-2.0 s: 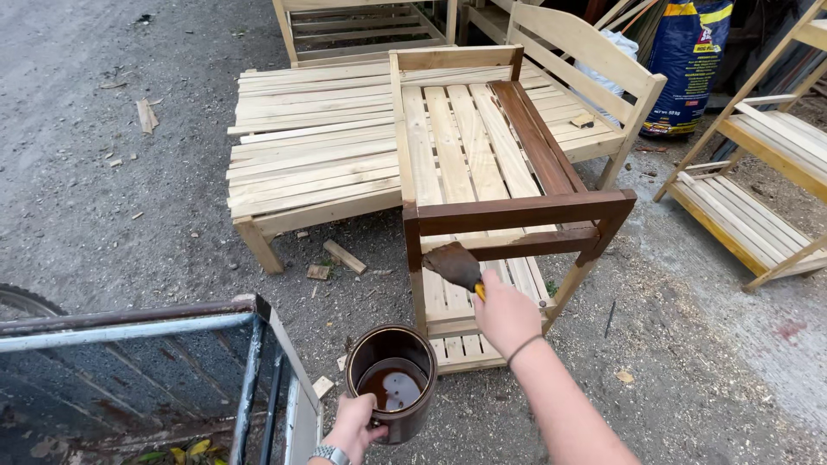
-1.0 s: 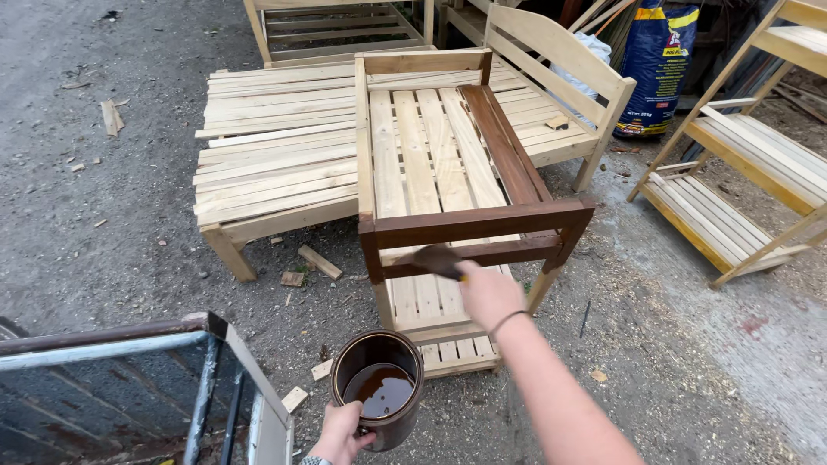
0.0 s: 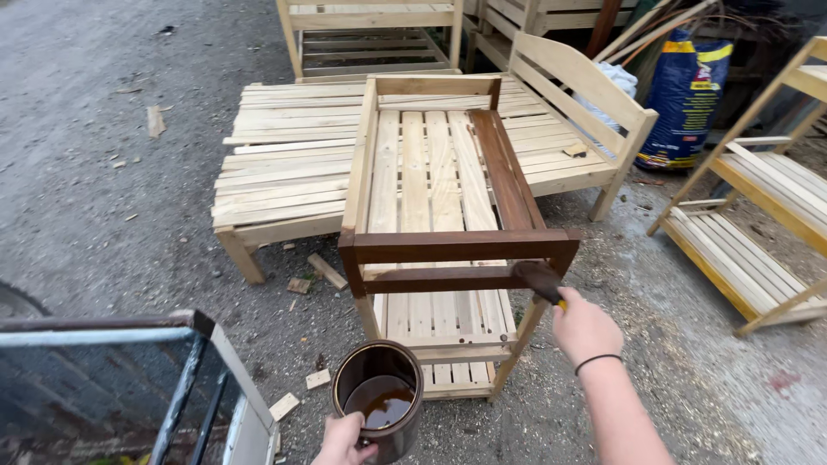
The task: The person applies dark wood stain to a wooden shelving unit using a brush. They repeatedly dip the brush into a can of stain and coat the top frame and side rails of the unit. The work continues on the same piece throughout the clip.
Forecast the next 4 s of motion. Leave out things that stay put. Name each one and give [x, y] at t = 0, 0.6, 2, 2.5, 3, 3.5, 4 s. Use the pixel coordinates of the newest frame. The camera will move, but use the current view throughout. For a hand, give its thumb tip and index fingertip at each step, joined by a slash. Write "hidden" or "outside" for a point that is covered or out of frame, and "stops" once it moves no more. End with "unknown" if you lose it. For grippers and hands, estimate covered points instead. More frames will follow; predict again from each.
paintbrush with yellow and black handle: [545, 285] [384, 292] [412, 296] [398, 296] [404, 285] [391, 279] [384, 280]
open can of dark wood stain: [379, 398] [348, 393] [346, 400] [355, 398] [359, 396] [361, 399] [354, 403]
left hand: [366, 413]/[349, 404] [336, 416]/[315, 412] [328, 416]/[315, 407] [339, 414]/[325, 405] [343, 416]/[323, 410] [347, 422]/[323, 417] [340, 424]/[327, 415]
right hand: [552, 308]/[554, 291] [413, 302]/[399, 287] [420, 319]/[424, 295] [411, 325]/[412, 300] [408, 307]/[406, 286] [403, 301]/[398, 281] [400, 306]/[388, 280]

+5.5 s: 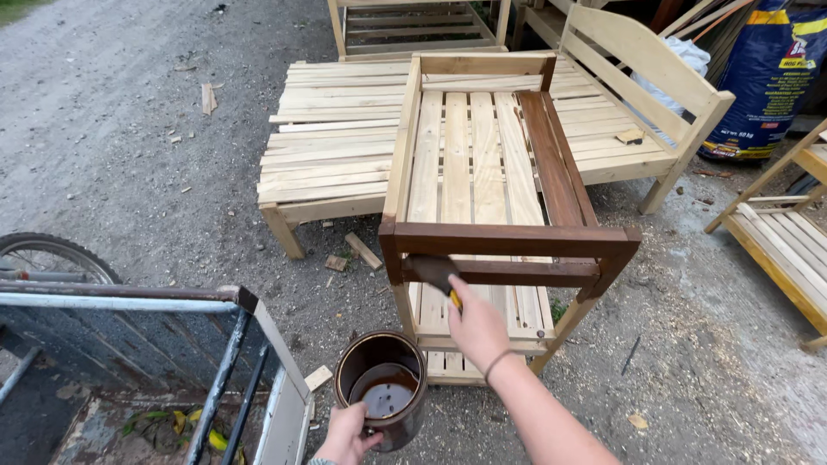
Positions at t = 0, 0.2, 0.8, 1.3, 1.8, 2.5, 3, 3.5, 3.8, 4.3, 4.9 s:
paintbrush with yellow and black handle: [443, 280] [423, 277] [438, 284] [424, 266] [422, 301] [429, 296] [429, 314] [423, 287] [474, 281] [617, 306] [644, 395]
open can of dark wood stain: [381, 387] [382, 387] [389, 384] [390, 385] [377, 395] [374, 392] [372, 400] [368, 403] [377, 399] [429, 393] [571, 390]
left hand: [369, 404]/[354, 395] [368, 403]/[355, 394] [374, 400]/[359, 391] [373, 400]/[354, 391] [360, 409]/[345, 397] [356, 407]/[343, 393] [354, 412]/[340, 400] [353, 412]/[341, 402] [360, 409]/[348, 395] [410, 402]/[396, 384] [549, 394]/[535, 372]
right hand: [447, 303]/[446, 275] [434, 300]/[435, 271] [443, 311]/[448, 286] [440, 313]/[444, 285] [429, 310]/[424, 313] [432, 317]/[426, 324] [424, 324]/[431, 328] [423, 314]/[429, 314] [481, 305]/[486, 308] [606, 324]/[612, 331] [676, 433]/[677, 414]

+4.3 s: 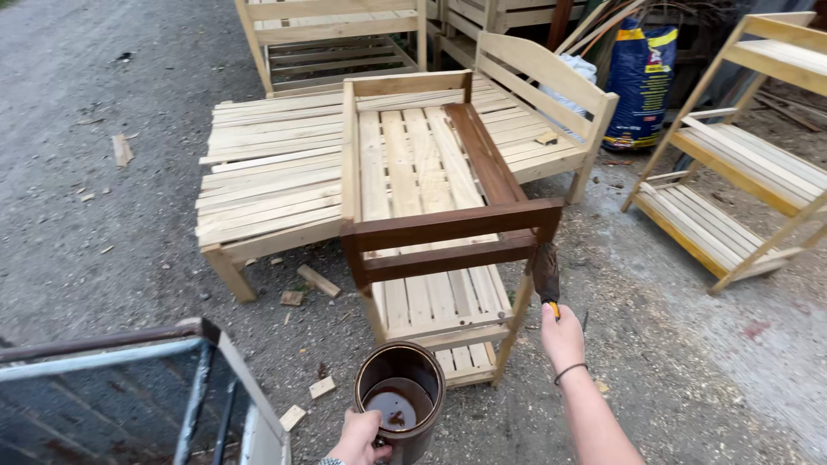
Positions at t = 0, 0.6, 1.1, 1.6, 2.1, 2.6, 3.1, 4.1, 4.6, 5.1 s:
paintbrush with yellow and black handle: [548, 280] [581, 350] [635, 330] [606, 296] [564, 264] [524, 245] [494, 238] [456, 201] [415, 210] [359, 265]
open can of dark wood stain: [401, 398] [525, 363] [604, 334] [609, 304] [561, 277] [529, 253] [485, 248] [444, 261] [445, 294] [452, 298]
left hand: [384, 409]/[368, 397] [508, 371]/[493, 356] [584, 343]/[563, 324] [587, 315]/[574, 295] [549, 290]/[532, 278] [525, 271]/[507, 265] [483, 264]/[463, 262] [449, 276]/[432, 288] [457, 310]/[435, 324] [469, 310]/[441, 331]
right hand: [542, 297]/[549, 303] [610, 375]/[608, 360] [649, 341]/[645, 331] [615, 299]/[610, 295] [583, 260]/[573, 259] [537, 237]/[529, 240] [514, 234]/[498, 237] [462, 191]/[451, 189] [400, 166]/[399, 178] [333, 228]/[334, 245]

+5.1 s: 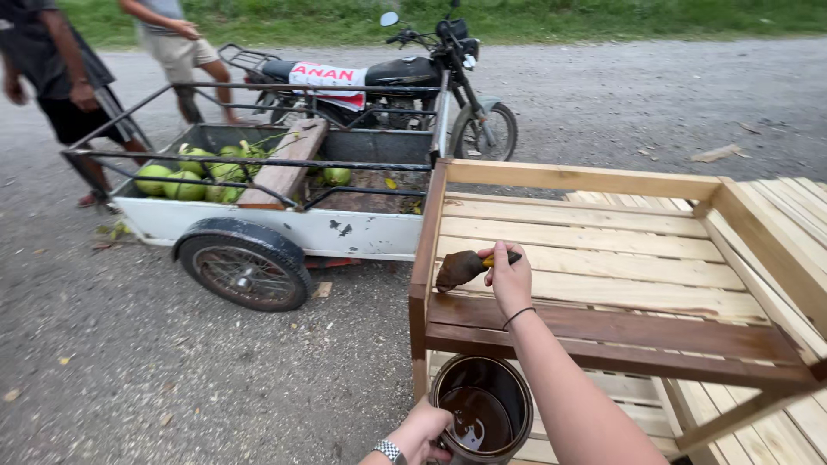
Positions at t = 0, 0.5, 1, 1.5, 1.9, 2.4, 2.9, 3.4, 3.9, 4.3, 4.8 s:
paintbrush with yellow and black handle: [474, 265] [510, 272] [427, 262] [451, 250] [449, 256] [439, 255] [442, 251] [448, 253] [557, 274] [448, 257] [619, 276]
open can of dark wood stain: [479, 411] [467, 403] [456, 402] [443, 407] [447, 409] [444, 407] [444, 402] [446, 407] [452, 417] [446, 419] [453, 427]
left hand: [456, 416]/[448, 390] [450, 411]/[438, 391] [437, 417]/[425, 393] [430, 421]/[418, 400] [430, 426]/[409, 407] [428, 424]/[414, 399] [426, 423]/[399, 403] [429, 420]/[407, 400] [432, 429]/[416, 405] [427, 427]/[411, 404] [430, 439]/[430, 409]
right hand: [499, 235]/[492, 244] [527, 233]/[526, 241] [424, 218]/[427, 223] [464, 214]/[462, 225] [473, 227]/[469, 232] [461, 227]/[457, 235] [458, 227]/[455, 235] [470, 227]/[465, 235] [558, 228]/[561, 236] [441, 244]/[447, 248] [606, 233]/[611, 238]

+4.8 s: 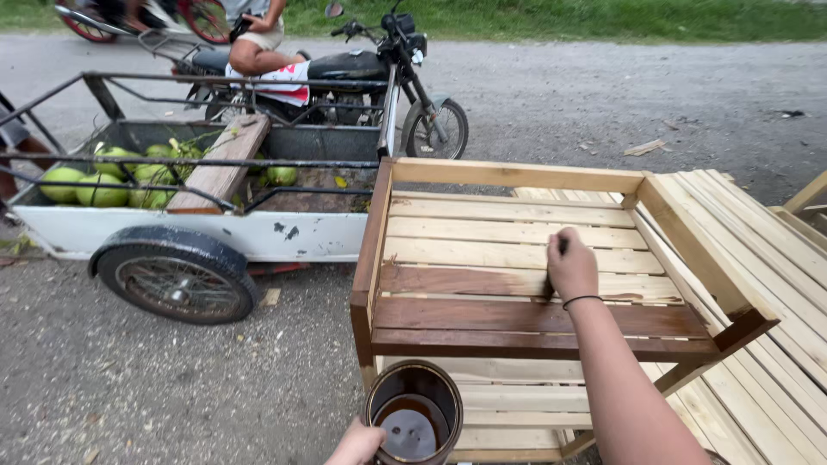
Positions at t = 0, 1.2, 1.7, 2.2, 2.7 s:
paintbrush with yellow and black handle: [553, 269] [550, 287] [538, 279] [536, 283] [528, 270]
open can of dark wood stain: [413, 416] [449, 418] [449, 424] [444, 421] [433, 418]
left hand: [392, 429]/[392, 402] [442, 431]/[430, 405] [439, 433]/[428, 411] [435, 431]/[428, 400] [430, 432]/[417, 410]
right hand: [541, 231]/[546, 235] [505, 275]/[504, 270] [547, 241]/[550, 247] [494, 270]/[503, 268] [542, 236]/[547, 241]

